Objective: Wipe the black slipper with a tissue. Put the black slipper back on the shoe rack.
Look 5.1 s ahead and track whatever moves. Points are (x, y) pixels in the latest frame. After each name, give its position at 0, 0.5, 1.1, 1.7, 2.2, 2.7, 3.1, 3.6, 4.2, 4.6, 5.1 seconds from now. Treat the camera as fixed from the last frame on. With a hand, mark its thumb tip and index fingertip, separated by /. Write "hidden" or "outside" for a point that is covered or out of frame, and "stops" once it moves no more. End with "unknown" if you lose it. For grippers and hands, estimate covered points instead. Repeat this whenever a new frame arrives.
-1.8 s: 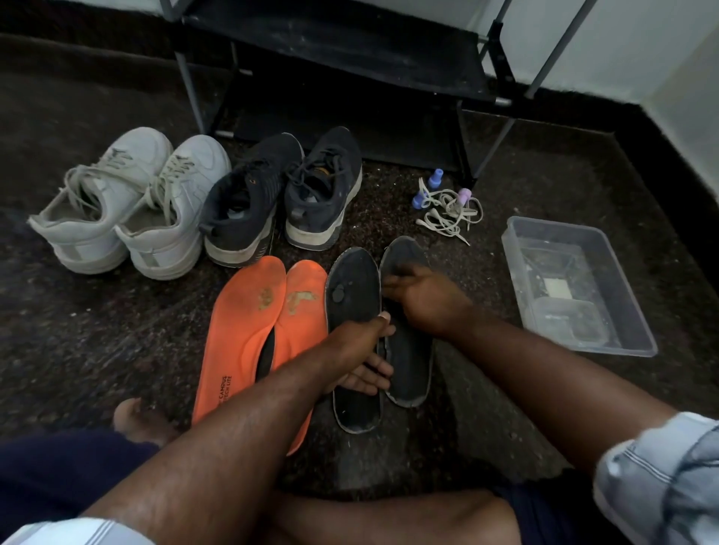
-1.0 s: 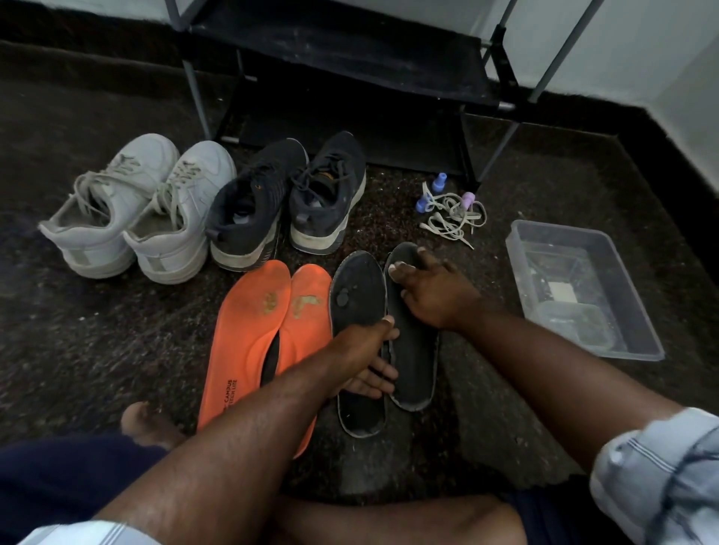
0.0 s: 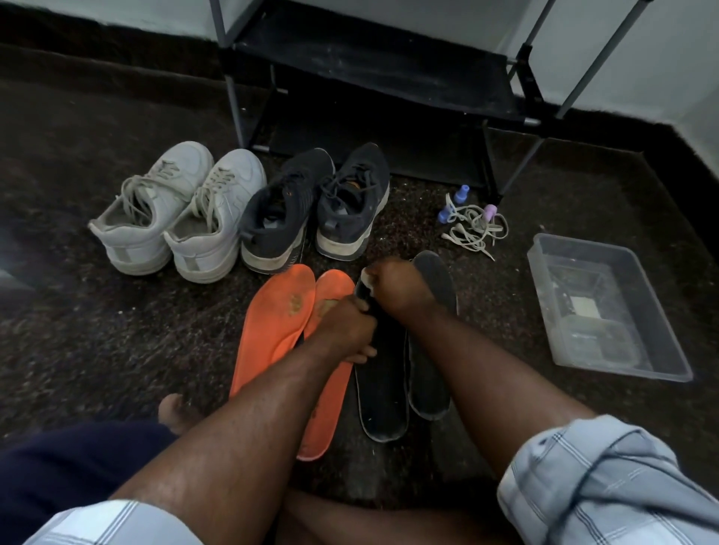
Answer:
white tissue: (366, 278) (380, 314) (376, 389) (376, 404) (444, 361) (587, 322) (586, 344) stops
black slipper insole: (382, 354) (380, 352) (381, 344) (380, 339) (383, 352) (383, 352) (383, 352) (383, 353) (410, 289) (417, 135) (420, 84)
black slipper insole: (431, 365) (431, 365) (431, 365) (431, 365) (431, 365) (431, 365) (431, 365) (445, 346) (490, 294) (519, 116) (480, 79)
left hand: (371, 322)/(374, 308) (364, 321)/(374, 308) (364, 320)/(373, 321) (387, 341)/(396, 334) (392, 329)/(401, 331) (395, 342)/(403, 343) (380, 353)/(377, 348) (380, 390)/(359, 351) (390, 337)/(406, 325) (396, 178)/(404, 164) (409, 128)/(388, 106)
right hand: (374, 287)/(375, 290) (377, 305)/(379, 305) (379, 392)/(383, 398) (385, 405)/(387, 403) (449, 352)/(442, 337) (593, 325)/(598, 315) (544, 325)/(541, 324) (426, 388)/(462, 352) (487, 333)/(486, 317) (494, 201)/(498, 173) (474, 132)/(481, 122)

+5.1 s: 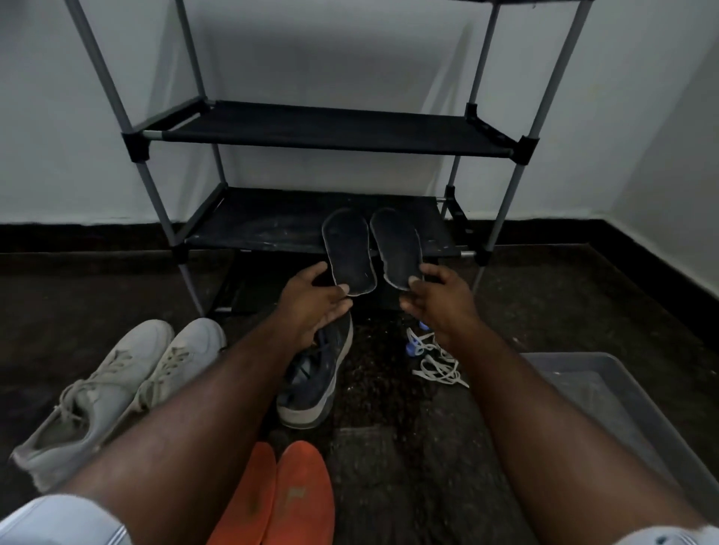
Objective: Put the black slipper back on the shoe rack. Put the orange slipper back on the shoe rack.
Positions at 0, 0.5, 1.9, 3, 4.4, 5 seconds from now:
black slipper insole: (349, 252) (343, 242) (342, 228) stops
black slipper insole: (397, 248) (395, 244) (397, 233) stops
orange slipper insole: (249, 500) (249, 500) (249, 500) outside (239, 228) (231, 218)
orange slipper insole: (301, 497) (301, 497) (301, 497) outside (281, 231) (280, 222)
left hand: (347, 289)/(328, 268) (376, 282)/(361, 278) (272, 455)/(272, 454) outside (223, 262)/(226, 257) (214, 248)/(212, 239)
right hand: (410, 282)/(416, 269) (401, 286)/(396, 282) (345, 456)/(345, 446) outside (271, 272)/(280, 258) (260, 289)/(284, 245)

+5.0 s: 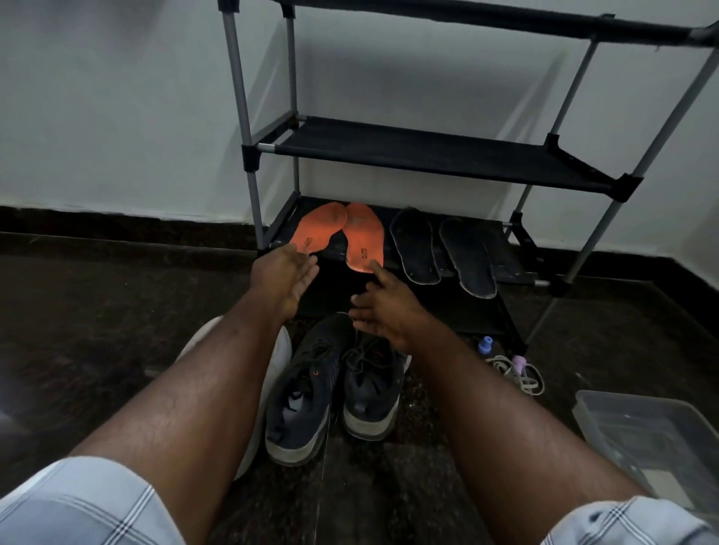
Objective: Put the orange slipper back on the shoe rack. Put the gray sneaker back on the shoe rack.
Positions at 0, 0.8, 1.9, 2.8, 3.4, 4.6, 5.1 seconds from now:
gray sneaker: (308, 390) (308, 390) (335, 455) (343, 362) outside outside (524, 9)
gray sneaker: (374, 385) (374, 385) (437, 454) (416, 359) outside outside outside
left hand: (307, 257)/(301, 247) (310, 278)/(300, 247) outside/(329, 515) (339, 409)/(349, 400) unknown
right hand: (350, 301)/(370, 260) (349, 307)/(366, 269) outside/(428, 543) (421, 412)/(411, 410) unknown

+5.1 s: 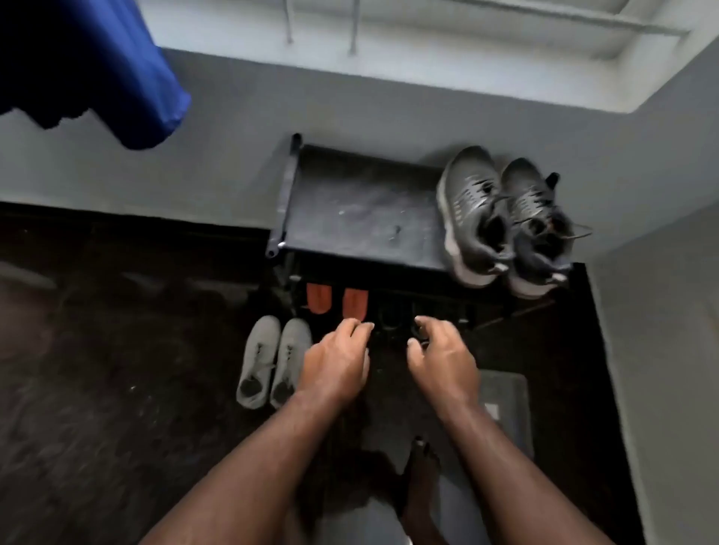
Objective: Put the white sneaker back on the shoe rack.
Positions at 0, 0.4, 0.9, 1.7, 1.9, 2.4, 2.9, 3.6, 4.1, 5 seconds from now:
white sneaker: (258, 361) (258, 361) (256, 360) (239, 402) (258, 359) (344, 203) (354, 177) (353, 179) (357, 172) (349, 231)
white sneaker: (291, 360) (291, 360) (288, 361) (301, 399) (333, 360) (406, 216) (406, 187) (405, 190) (408, 187) (401, 231)
left hand: (368, 350)/(372, 320) (243, 420)/(247, 407) (247, 406)/(251, 390) (252, 492)/(239, 488) (267, 474)/(265, 460) (355, 290)/(350, 277) (369, 236)/(361, 230) (349, 213)/(361, 204) (378, 218)/(369, 208) (362, 366)/(354, 337)
right hand: (411, 343)/(416, 320) (268, 425)/(272, 415) (273, 413)/(278, 399) (280, 499)/(280, 486) (306, 478)/(305, 461) (386, 292)/(385, 288) (399, 239)/(399, 239) (429, 207)/(424, 201) (424, 235)/(418, 226) (370, 363)/(370, 341)

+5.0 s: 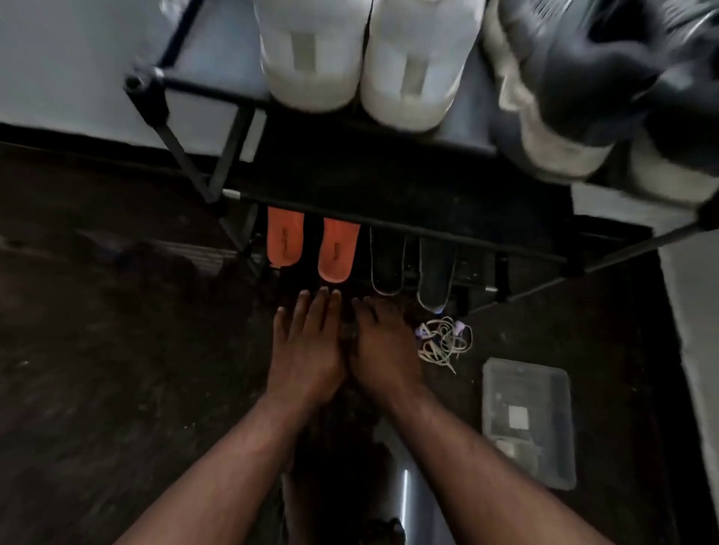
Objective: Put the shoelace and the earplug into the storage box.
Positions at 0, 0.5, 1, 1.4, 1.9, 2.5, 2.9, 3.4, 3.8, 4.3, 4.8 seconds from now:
clear plastic storage box: (528, 421) (528, 421) (528, 421) (528, 421) (516, 414) (394, 430) (372, 426) stops
white shoelace: (443, 343) (443, 343) (443, 343) (443, 343) (443, 343) (443, 343) (443, 343) (443, 343) (431, 343) (403, 351) (401, 341)
blue earplug: hidden (438, 310) (438, 310) (438, 310) (438, 310) (438, 310) (438, 310) (438, 310) (428, 309) (383, 328) (370, 335)
blue earplug: (422, 333) (422, 333) (422, 333) (422, 333) (422, 333) (422, 333) (422, 333) (422, 333) (407, 342) (386, 355) (386, 356)
pink earplug: (458, 328) (458, 328) (458, 328) (458, 328) (458, 328) (458, 328) (458, 328) (458, 328) (426, 334) (384, 343) (380, 343)
left hand: (341, 339)/(332, 295) (332, 327)/(328, 293) (405, 475)/(397, 428) (481, 488)/(480, 466) (498, 438)/(498, 423) (353, 449)/(358, 458) (331, 429)/(335, 434) (396, 369)/(396, 346) (425, 341)/(423, 306) (373, 345)/(371, 347) (366, 343)/(369, 331)
right hand: (354, 335)/(356, 303) (336, 316)/(338, 310) (403, 456)/(408, 435) (539, 485)/(540, 466) (565, 447)/(570, 443) (448, 448)/(452, 433) (419, 444)/(418, 436) (456, 362)/(456, 362) (419, 326)/(425, 304) (403, 345)/(397, 330) (419, 355)/(413, 347)

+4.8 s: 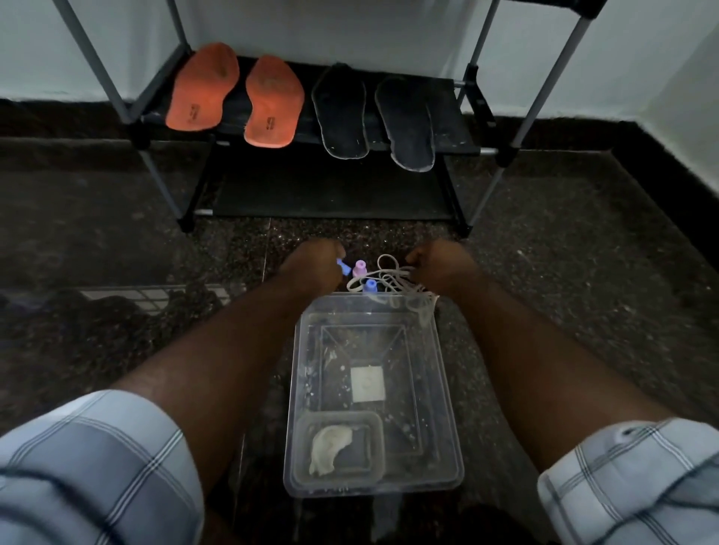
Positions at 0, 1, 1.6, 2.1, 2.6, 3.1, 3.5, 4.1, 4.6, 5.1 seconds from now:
white shoelace: (391, 281) (393, 280) (393, 280) (393, 280) (393, 280) (393, 280) (393, 280) (393, 280) (392, 281) (374, 287)
blue earplug: (344, 267) hidden (379, 348) (340, 353) (393, 395) (408, 435) (404, 440) stops
blue earplug: (371, 287) (403, 274) (414, 400) (417, 408) (420, 415) (426, 418) (425, 428) stops
pink earplug: (359, 269) (360, 256) (416, 371) (377, 392) (401, 419) (389, 399) (381, 385) (399, 411) stops
left hand: (338, 267)/(340, 257) (361, 257)/(358, 259) (411, 369)/(401, 356) (342, 367)/(349, 350) (400, 418)/(404, 399) (421, 452)/(413, 424) (388, 388)/(388, 382) (358, 343)/(364, 338) (350, 318)/(361, 315) (354, 287)/(369, 280)
right hand: (417, 272)/(407, 265) (403, 261)/(401, 268) (408, 382)/(403, 370) (385, 387)/(377, 375) (423, 417)/(416, 387) (438, 421)/(424, 402) (449, 387)/(433, 378) (451, 329)/(439, 326) (422, 271)/(422, 270) (376, 292)/(375, 277)

